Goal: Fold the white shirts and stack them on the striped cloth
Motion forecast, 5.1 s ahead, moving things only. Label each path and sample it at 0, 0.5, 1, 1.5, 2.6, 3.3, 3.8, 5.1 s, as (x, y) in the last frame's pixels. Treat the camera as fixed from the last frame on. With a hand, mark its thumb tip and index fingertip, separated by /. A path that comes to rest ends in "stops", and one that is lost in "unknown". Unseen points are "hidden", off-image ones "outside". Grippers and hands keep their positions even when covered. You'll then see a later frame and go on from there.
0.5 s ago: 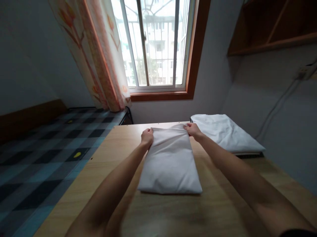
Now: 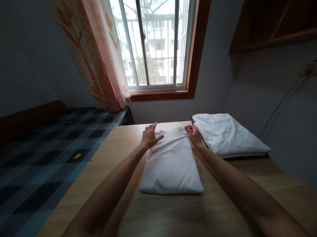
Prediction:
white collared shirt: (171, 161) (170, 159) (169, 158) (164, 164) (169, 161) (170, 158) stops
left hand: (162, 135)/(158, 127) (154, 128)/(154, 131) (151, 131)/(146, 136) (152, 158)/(147, 165) (165, 141)/(164, 136) (164, 138)/(159, 135) (164, 137)/(161, 132) (174, 180)/(167, 154)
right hand: (186, 129)/(187, 128) (179, 126)/(181, 130) (173, 129)/(174, 124) (150, 137)/(151, 137) (167, 141)/(167, 134) (175, 135)/(177, 126) (164, 147)/(167, 138) (169, 137)/(171, 131)

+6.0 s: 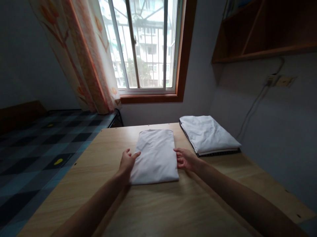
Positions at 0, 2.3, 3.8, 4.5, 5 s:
white collared shirt: (156, 157) (207, 130) (207, 130) (207, 130) (185, 139)
left hand: (138, 151)/(131, 149) (109, 165)/(111, 137) (153, 198)/(156, 171) (138, 161)/(140, 162) (147, 156)/(155, 154)

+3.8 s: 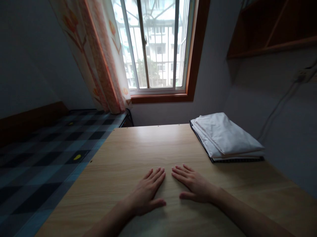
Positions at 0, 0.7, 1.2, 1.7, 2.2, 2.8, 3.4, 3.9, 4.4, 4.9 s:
white collared shirt: (224, 134) (223, 132) (202, 144) (171, 162) (171, 183) (173, 185) (184, 189) (180, 190) (172, 188) (171, 187)
left hand: (165, 203)/(167, 174) (150, 164)/(151, 164) (159, 159)/(167, 157) (151, 165)/(148, 154) (150, 225)/(157, 199) (176, 186)/(166, 189) (134, 165)/(134, 164) (143, 141)/(144, 144) (111, 145)/(113, 137) (155, 157)/(149, 166)
right hand: (180, 200)/(171, 175) (224, 138)/(227, 138) (196, 167)/(198, 170) (192, 171)/(193, 158) (188, 155)/(183, 156) (177, 151)/(179, 156) (211, 162)/(208, 152) (187, 162)/(184, 166) (247, 141)/(241, 141) (177, 159)/(178, 157)

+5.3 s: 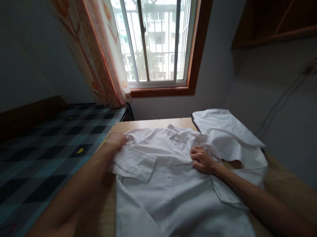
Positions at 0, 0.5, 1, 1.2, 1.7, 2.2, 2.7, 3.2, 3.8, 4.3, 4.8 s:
white collared shirt: (181, 179) (179, 178) (177, 176) (178, 175) (178, 176) (178, 175) stops
left hand: (130, 142)/(125, 143) (172, 137)/(173, 136) (169, 136)/(170, 137) (169, 135)/(169, 136) (170, 136)/(171, 137) (170, 136)/(171, 137) (171, 136)/(171, 138) (170, 135)/(170, 136) (171, 137)/(171, 136) (164, 133)/(162, 133) (164, 132)/(162, 129)
right hand: (192, 160)/(196, 164) (177, 134)/(176, 135) (176, 133)/(175, 129) (181, 135)/(177, 133) (171, 135)/(172, 136) (171, 135)/(173, 136) (172, 136)/(172, 137) (172, 136)/(171, 137) (172, 136)/(171, 137) (180, 130)/(179, 134) (178, 126)/(177, 128)

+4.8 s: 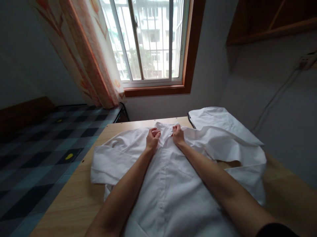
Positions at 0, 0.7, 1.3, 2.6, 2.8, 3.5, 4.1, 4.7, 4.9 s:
white collared shirt: (173, 176) (174, 175) (173, 174) (172, 173) (172, 173) (173, 173) (173, 172) stops
left hand: (159, 133)/(157, 130) (162, 142)/(163, 144) (162, 141)/(163, 142) (163, 140)/(164, 142) (163, 140)/(165, 140) (159, 141)/(161, 141) (160, 146)/(160, 147) (160, 147)/(158, 149) (161, 148)/(158, 150)
right hand: (174, 126)/(173, 128) (165, 133)/(164, 131) (166, 140)/(165, 141) (165, 140)/(165, 142) (166, 139)/(165, 141) (168, 137)/(168, 139) (160, 138)/(157, 133) (164, 148)/(161, 147) (162, 149)/(161, 149)

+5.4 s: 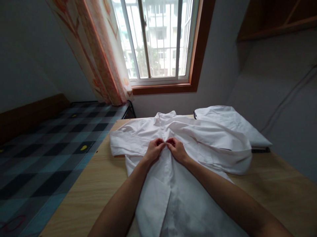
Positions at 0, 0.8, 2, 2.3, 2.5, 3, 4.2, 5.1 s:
white collared shirt: (176, 165) (176, 165) (177, 164) (176, 164) (176, 165) (179, 165) (172, 156) (173, 166)
left hand: (167, 144)/(164, 145) (167, 144)/(164, 145) (166, 142)/(168, 143) (165, 143)/(164, 143) (158, 138)/(155, 139) (165, 139)/(165, 139) (112, 163)/(109, 170) (162, 150)/(162, 154)
right hand: (167, 143)/(167, 143) (167, 144)/(166, 143) (169, 143)/(168, 144) (165, 146)/(166, 145) (164, 148)/(165, 146) (183, 156)/(183, 157) (208, 135)/(205, 135) (182, 154)/(184, 146)

